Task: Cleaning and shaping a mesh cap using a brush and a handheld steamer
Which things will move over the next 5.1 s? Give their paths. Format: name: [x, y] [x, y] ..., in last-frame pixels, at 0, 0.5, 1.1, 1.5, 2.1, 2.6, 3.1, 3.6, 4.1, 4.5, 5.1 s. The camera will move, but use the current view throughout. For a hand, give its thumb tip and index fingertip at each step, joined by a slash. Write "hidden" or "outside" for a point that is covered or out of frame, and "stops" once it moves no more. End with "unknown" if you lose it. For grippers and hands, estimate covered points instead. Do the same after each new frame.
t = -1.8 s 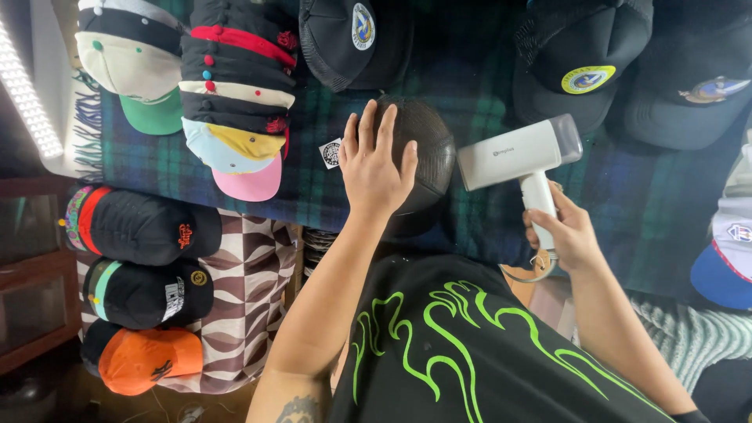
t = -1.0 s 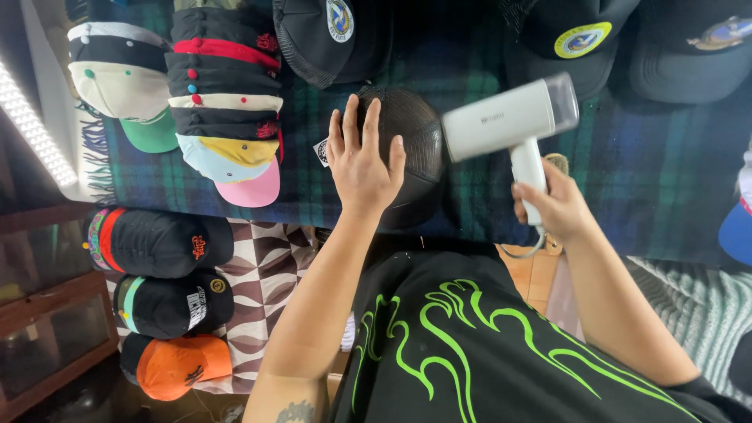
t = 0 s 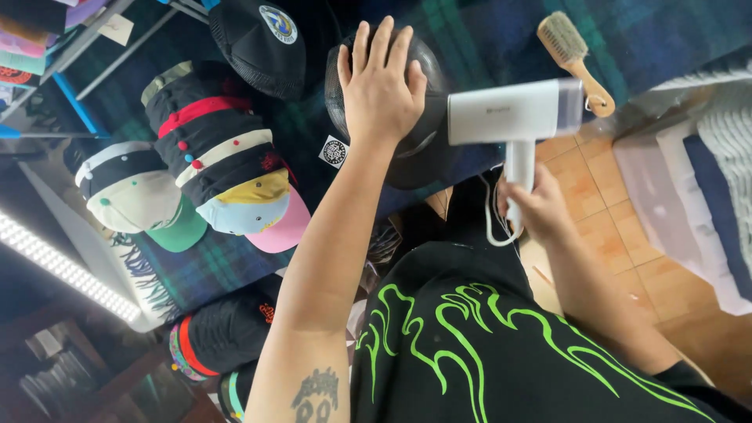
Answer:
white handheld steamer: [515, 115] [517, 91] [504, 132] [453, 195] [481, 156] [441, 127] [406, 195] [363, 209] [506, 147] [494, 153] [466, 192]
left hand: [416, 65]/[408, 30] [405, 68]/[406, 43] [401, 70]/[404, 47] [395, 67]/[402, 49] [377, 59]/[401, 48] [342, 39]/[392, 20] [348, 38]/[402, 26] [413, 78]/[422, 53] [417, 83]/[421, 56] stops
right hand: [502, 187]/[511, 170] [488, 163]/[497, 143] [458, 191]/[467, 186] [414, 240]/[422, 230] [442, 208]/[448, 199] [437, 194]/[436, 180] [433, 239]/[420, 224] [397, 232]/[393, 206] [481, 194]/[481, 186] [464, 193]/[462, 195] [441, 237]/[446, 232]

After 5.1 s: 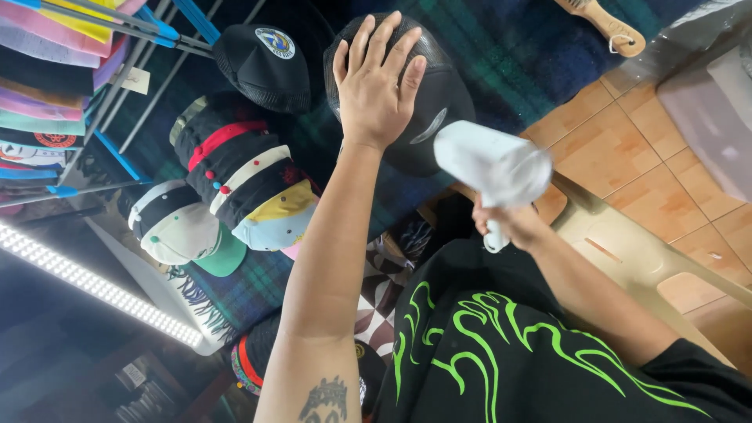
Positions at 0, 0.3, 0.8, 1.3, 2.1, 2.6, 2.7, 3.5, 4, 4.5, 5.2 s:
white handheld steamer: [493, 165] [399, 203] [455, 191] [522, 104] outside outside outside outside stops
black mesh cap with round badge: [417, 94] [420, 95] [419, 90] [407, 92] [404, 75] [403, 105] [402, 103] [369, 65] [317, 67] [363, 141] [396, 75]
left hand: [419, 62]/[418, 33] [417, 62]/[416, 33] [417, 60]/[416, 31] [415, 64]/[413, 37] [379, 58]/[365, 32] [391, 171]/[392, 163] [385, 167]/[384, 155] [332, 133]/[309, 124] [277, 157]/[267, 138] [311, 200]/[335, 150] [319, 104]/[274, 60]
right hand: [475, 217]/[480, 210] [406, 243]/[411, 223] [463, 224]/[459, 204] [497, 155]/[500, 149] [504, 40]/[504, 41] [530, 14]/[558, 3] [529, 15]/outside [440, 47]/outside [429, 97]/[419, 70] [434, 95]/[431, 76] [495, 34]/outside

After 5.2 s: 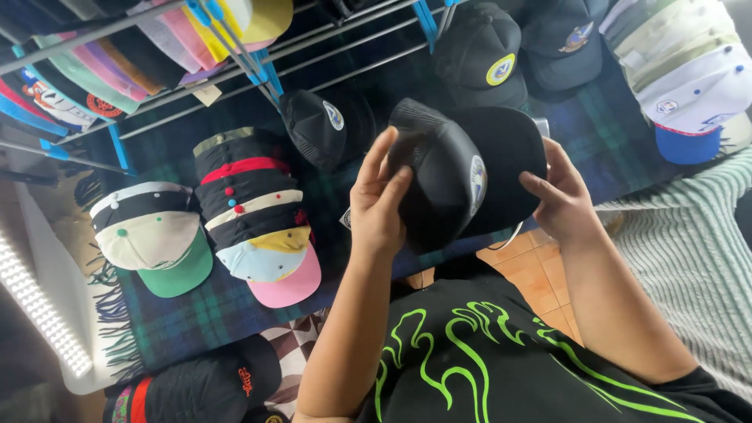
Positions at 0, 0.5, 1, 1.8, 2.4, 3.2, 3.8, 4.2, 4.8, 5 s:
black mesh cap with round badge: [458, 173] [523, 64] outside hidden hidden hidden hidden hidden hidden hidden
black mesh cap with round badge: [323, 127] [323, 127] [323, 127] [323, 127] [323, 127] [337, 107] [465, 152] [439, 170] [439, 171] [435, 183]
left hand: [406, 171]/[387, 133] [526, 108]/[512, 73] [447, 111]/[440, 97] [451, 95]/[443, 84] [441, 98]/[434, 85] [398, 112]/[389, 115] [447, 136]/[435, 129] [372, 184]/[367, 180] [378, 159]/[380, 148] [375, 165]/[379, 159]
right hand: [521, 174]/[527, 136] [575, 52]/[579, 37] outside outside [420, 79]/[410, 77] [364, 88]/[375, 83] [481, 151]/[470, 129] [487, 145]/[483, 135] [491, 167]/[497, 151] [482, 202]/[491, 182]

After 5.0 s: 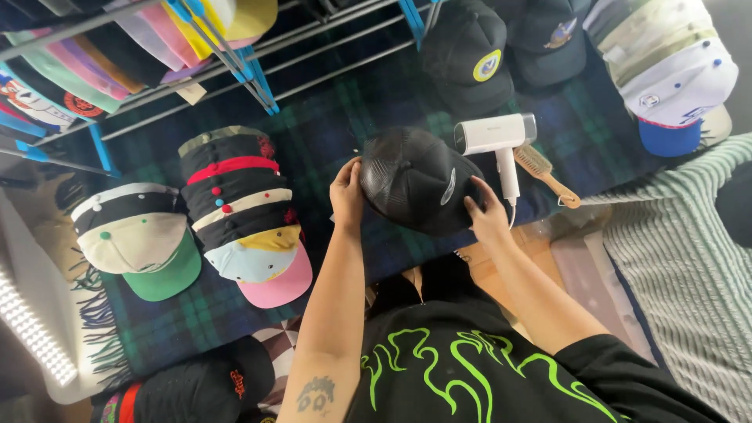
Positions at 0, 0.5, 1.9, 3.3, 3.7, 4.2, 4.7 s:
black mesh cap with round badge: [417, 180] [410, 187] [400, 148] [392, 154] [405, 178] [408, 190] [408, 188]
left hand: [358, 163]/[361, 157] [348, 179]/[346, 170] [329, 195]/[326, 174] [367, 190]/[353, 188] [374, 211]/[363, 211] [388, 229]/[376, 235] [370, 226]/[355, 215]
right hand: [465, 198]/[473, 178] [438, 267]/[442, 236] [490, 176]/[474, 162] [448, 162]/[443, 137] [461, 192]/[450, 164] [455, 212]/[453, 190] [470, 196]/[472, 168]

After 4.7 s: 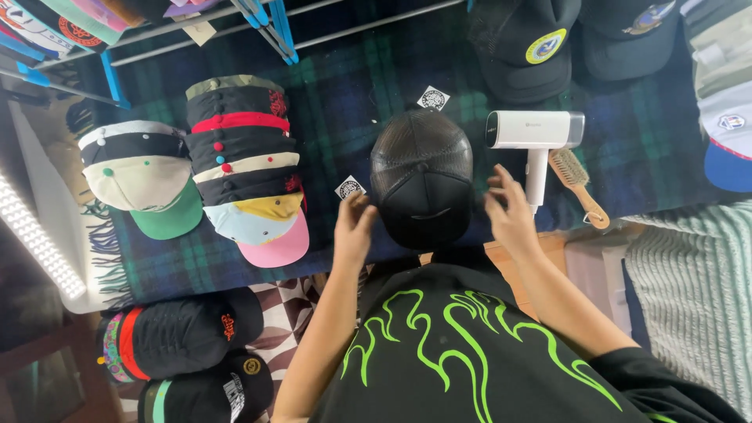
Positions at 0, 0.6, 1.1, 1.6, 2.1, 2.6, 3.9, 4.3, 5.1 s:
black mesh cap with round badge: [422, 175] [432, 162] [420, 171] [416, 164] [429, 106] [521, 162] [416, 123] [420, 139] [423, 170]
white square sticker with black logo: [432, 100] [432, 100] [430, 99] [451, 92] [520, 155] hidden hidden hidden hidden
left hand: [373, 209]/[360, 193] [414, 162]/[408, 141] [386, 209]/[371, 199] [405, 232]/[393, 218] [420, 177]/[417, 196] [406, 207]/[403, 220] [390, 198]/[393, 181] [375, 206]/[370, 188] [403, 233]/[398, 238]
right hand: [487, 197]/[497, 167] [459, 156]/[451, 123] [441, 111]/[428, 90] [461, 87]/[457, 87] [547, 155]/[528, 136] [522, 175]/[520, 179] [500, 172]/[489, 154] [472, 188]/[455, 167] [471, 203]/[474, 178]

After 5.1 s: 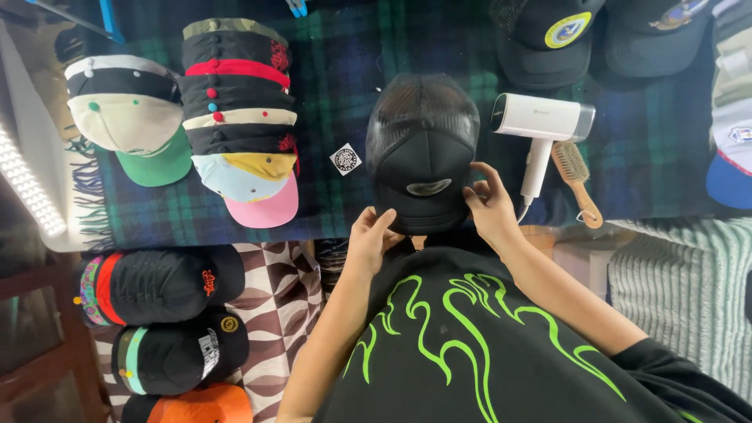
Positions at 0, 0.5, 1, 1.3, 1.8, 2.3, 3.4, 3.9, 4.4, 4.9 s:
wooden brush: [577, 183] [577, 183] [577, 183] [577, 183] [577, 183] [576, 179] [378, 115] [344, 188] [413, 78] [429, 244]
left hand: [395, 212]/[389, 217] [384, 198]/[367, 179] [388, 149]/[376, 121] [387, 106]/[395, 90] [374, 116]/[386, 110] [387, 154]/[372, 130] [389, 197]/[360, 170] [389, 211]/[381, 205] [383, 217]/[376, 206] [392, 209]/[384, 206]
right hand: [467, 190]/[473, 166] [496, 173]/[504, 146] [452, 146]/[463, 114] [445, 107]/[445, 84] [474, 114]/[466, 114] [578, 205]/[587, 192] [416, 122]/[391, 113] [350, 177]/[369, 170] [430, 74]/[421, 62] [442, 269]/[440, 241]

